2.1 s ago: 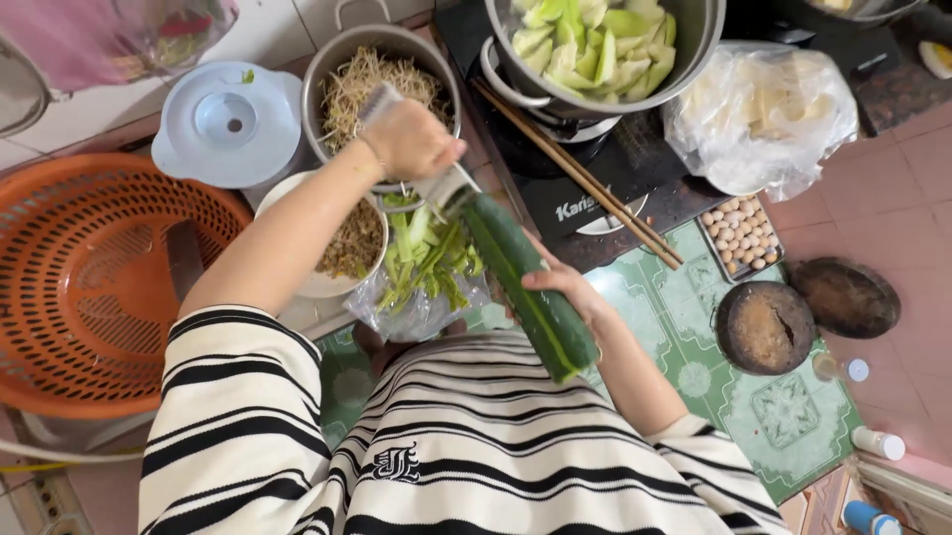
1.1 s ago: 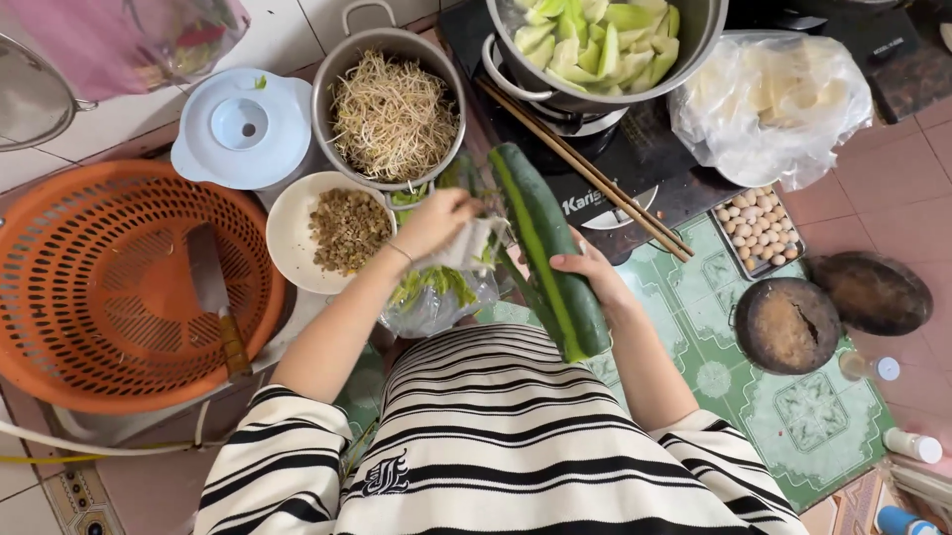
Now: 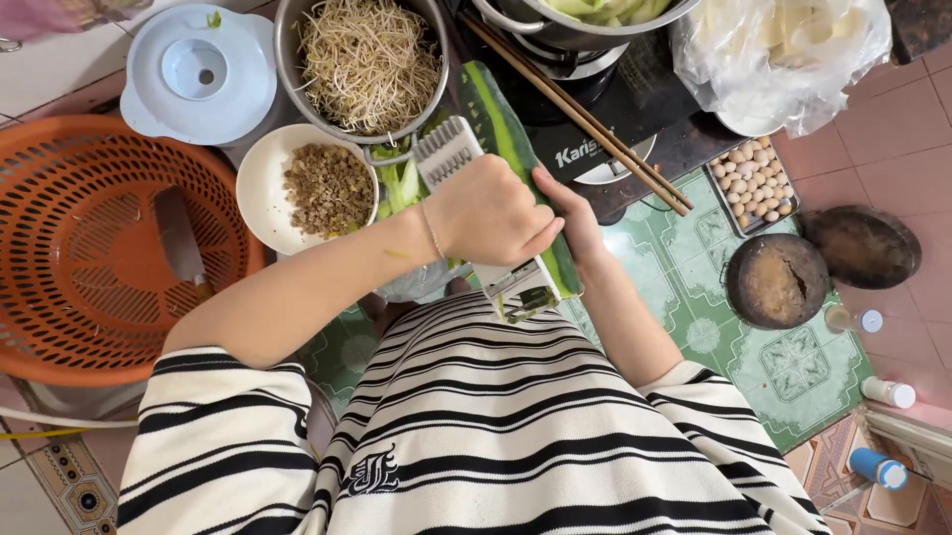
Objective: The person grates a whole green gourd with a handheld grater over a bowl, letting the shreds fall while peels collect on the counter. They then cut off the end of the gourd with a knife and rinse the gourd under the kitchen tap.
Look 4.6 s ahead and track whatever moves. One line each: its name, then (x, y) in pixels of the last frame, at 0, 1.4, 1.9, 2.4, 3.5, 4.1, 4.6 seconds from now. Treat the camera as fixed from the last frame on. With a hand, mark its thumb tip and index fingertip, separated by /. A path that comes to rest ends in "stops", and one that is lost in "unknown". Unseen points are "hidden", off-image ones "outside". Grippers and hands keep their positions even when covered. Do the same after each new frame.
long green gourd: (515, 166) (516, 150) (519, 158) (532, 220) (526, 172) (503, 149) (487, 176)
white handheld grater-peeler: (483, 220) (494, 205) (501, 222) (426, 93) (406, 159) (452, 186) (434, 150)
left hand: (556, 227)/(506, 231) (549, 206)/(517, 210) (557, 219)/(525, 226) (480, 93)/(460, 106) (428, 113)/(428, 118) (527, 173)/(495, 181) (490, 133)/(466, 146)
right hand: (543, 170)/(514, 160) (535, 164)/(521, 145) (540, 171)/(527, 150) (542, 190)/(523, 165) (534, 194)/(521, 158) (522, 161)/(499, 167) (508, 169)/(480, 180)

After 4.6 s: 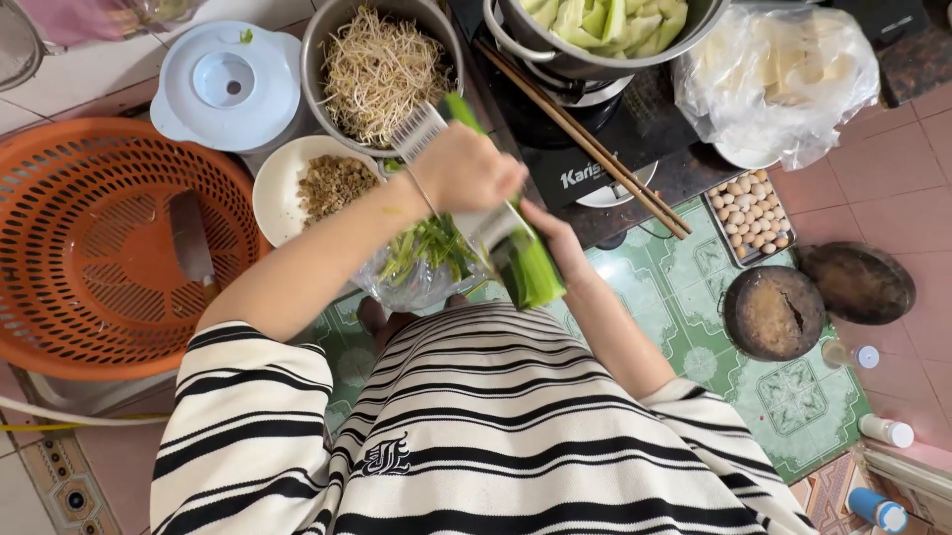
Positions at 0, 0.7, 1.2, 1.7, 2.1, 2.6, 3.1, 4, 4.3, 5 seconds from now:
long green gourd: (509, 211) (531, 207) (499, 190) (508, 211) (521, 219) (523, 239) (547, 228) (517, 201) (510, 210) (524, 198)
white handheld grater-peeler: (461, 186) (425, 151) (471, 248) (447, 190) (365, 47) (435, 140) (391, 124) (466, 193) (442, 141) (430, 135)
left hand: (516, 174)/(491, 184) (467, 97)/(450, 128) (534, 237)/(506, 244) (498, 175)/(476, 189) (412, 28)/(390, 52) (481, 129)/(460, 144) (436, 86)/(418, 110) (518, 182)/(489, 192) (487, 135)/(463, 148) (487, 101)/(466, 124)
right hand: (529, 206)/(500, 215) (555, 221)/(516, 217) (529, 219)/(512, 226) (527, 223)/(506, 229) (543, 234)/(508, 229) (545, 262)/(517, 225) (561, 256)/(532, 229) (525, 181)/(494, 192) (529, 193)/(499, 209) (536, 204)/(500, 213)

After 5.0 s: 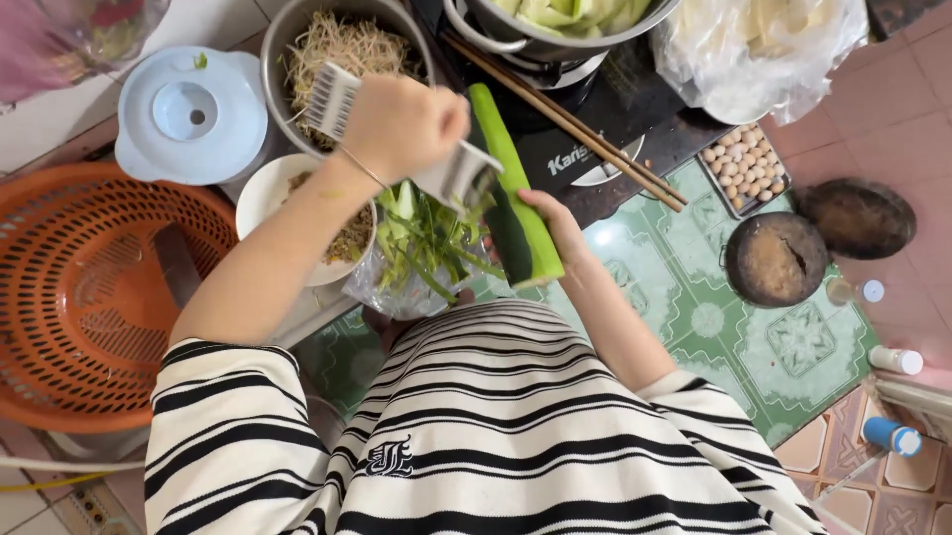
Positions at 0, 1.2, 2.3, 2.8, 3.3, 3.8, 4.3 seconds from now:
long green gourd: (512, 189) (501, 206) (516, 208) (523, 189) (509, 186) (514, 213) (530, 205)
white handheld grater-peeler: (405, 140) (415, 145) (398, 121) (446, 198) (473, 231) (402, 118) (399, 129)
left hand: (458, 95)/(440, 122) (460, 132)/(441, 149) (446, 104)/(434, 125) (493, 168)/(484, 188) (530, 217)/(501, 230) (445, 96)/(431, 118) (441, 76)/(426, 110)
right hand: (524, 193)/(489, 207) (518, 196)/(484, 216) (540, 202)/(516, 201) (539, 209)/(514, 212) (532, 199)/(511, 207) (536, 210)/(502, 221) (549, 217)/(506, 219)

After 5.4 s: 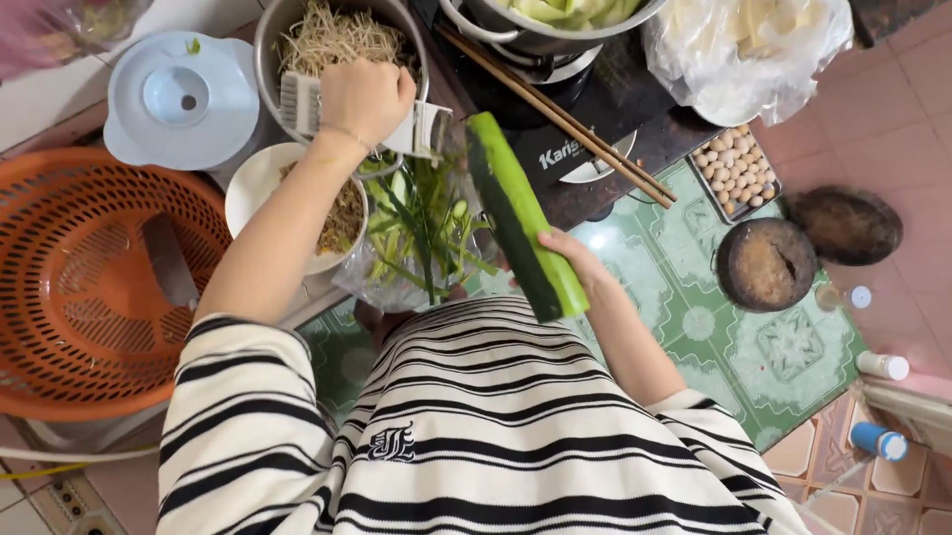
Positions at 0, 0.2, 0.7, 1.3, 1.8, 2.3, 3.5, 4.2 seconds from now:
long green gourd: (524, 217) (508, 212) (491, 203) (519, 219) (501, 194) (504, 224) (493, 188) (520, 213)
white handheld grater-peeler: (366, 117) (415, 205) (440, 225) (356, 105) (460, 211) (370, 106) (438, 213) (340, 76)
left hand: (403, 76)/(386, 110) (457, 172)/(447, 191) (489, 202)/(469, 217) (398, 61)/(391, 88) (518, 202)/(492, 214) (418, 94)/(405, 117) (500, 199)/(476, 208) (388, 37)/(363, 66)
right hand: (538, 251)/(504, 233) (516, 215)/(499, 211) (506, 210)/(486, 206) (541, 216)/(504, 218) (527, 206)/(504, 211) (525, 224)/(505, 206) (502, 184)/(481, 191) (542, 210)/(501, 215)

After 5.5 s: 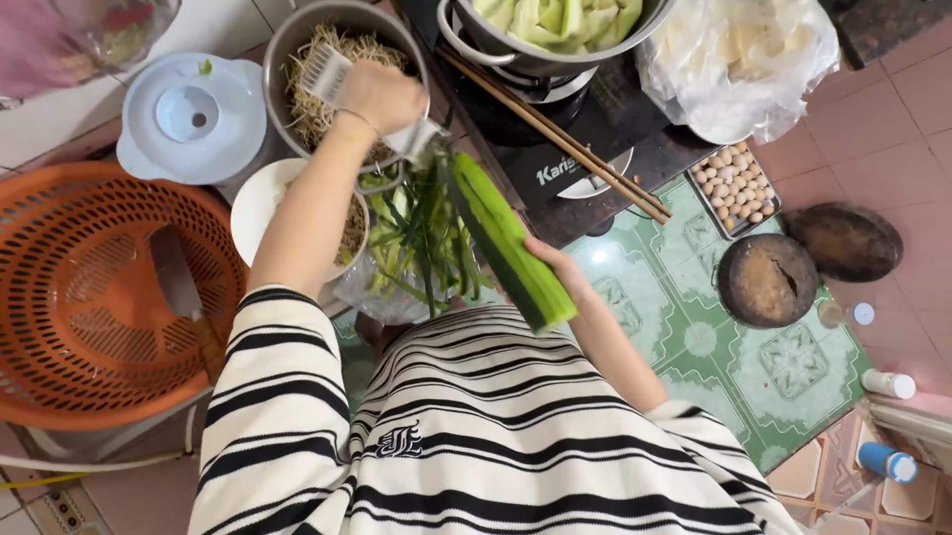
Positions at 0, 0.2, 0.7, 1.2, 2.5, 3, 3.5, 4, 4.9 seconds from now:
long green gourd: (510, 241) (528, 242) (525, 251) (533, 254) (527, 244) (540, 257) (550, 263) (523, 262) (522, 225)
white handheld grater-peeler: (375, 106) (361, 103) (456, 188) (368, 119) (412, 175) (385, 185) (349, 150) (443, 215) (436, 232)
left hand: (419, 93)/(397, 118) (406, 71)/(387, 99) (509, 182)/(484, 192) (407, 80)/(387, 106) (453, 119)/(435, 154) (418, 134)/(412, 158) (394, 117)/(379, 140) (479, 171)/(449, 202) (491, 201)/(458, 221)
right hand: (531, 246)/(501, 244) (552, 252)/(513, 230) (547, 302)/(511, 231) (553, 306)/(517, 243) (506, 269)/(514, 217) (521, 278)/(540, 223) (529, 281)/(552, 229) (496, 272)/(522, 223) (533, 187)/(501, 201)

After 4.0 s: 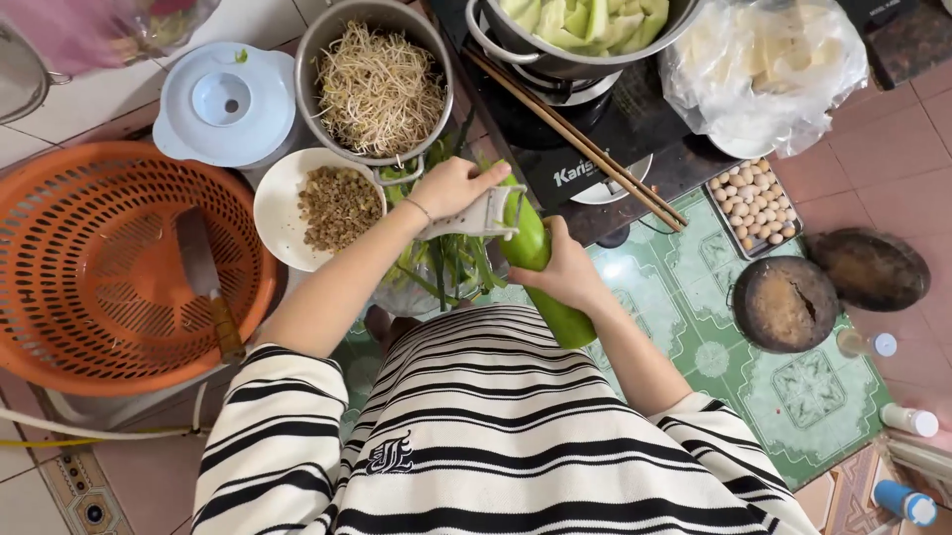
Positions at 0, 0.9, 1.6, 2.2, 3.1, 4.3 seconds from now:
long green gourd: (538, 262) (540, 225) (518, 222) (538, 210) (533, 214) (521, 230)
white handheld grater-peeler: (461, 211) (455, 227) (477, 236) (382, 103) (379, 140) (392, 91)
left hand: (499, 169)/(468, 199) (513, 199)/(478, 218) (534, 221)/(502, 229) (436, 59)/(422, 88) (417, 91)/(398, 128) (429, 72)/(411, 96)
right hand: (512, 271)/(540, 223) (554, 187)/(520, 200) (525, 194)/(498, 209) (551, 181)/(510, 204) (549, 185)/(510, 203) (534, 211)/(502, 230)

